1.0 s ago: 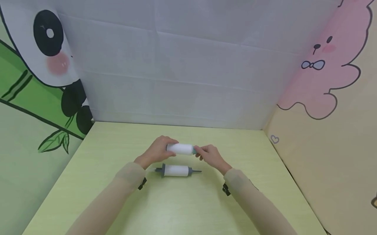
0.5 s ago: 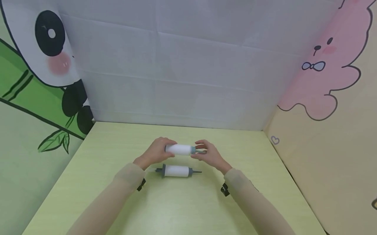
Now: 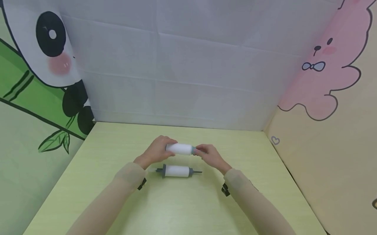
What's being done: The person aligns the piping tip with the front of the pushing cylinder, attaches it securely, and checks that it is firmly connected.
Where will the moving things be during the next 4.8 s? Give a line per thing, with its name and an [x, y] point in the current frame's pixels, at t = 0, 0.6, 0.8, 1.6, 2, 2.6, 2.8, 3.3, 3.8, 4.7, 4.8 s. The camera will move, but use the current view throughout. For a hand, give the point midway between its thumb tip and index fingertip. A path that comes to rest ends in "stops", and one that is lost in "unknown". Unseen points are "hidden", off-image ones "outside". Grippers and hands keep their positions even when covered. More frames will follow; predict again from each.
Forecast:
left hand: [171, 149] [171, 149] [172, 149] [172, 149] [171, 150] [171, 150] [171, 150] [173, 151] [172, 150] [164, 151] [164, 152]

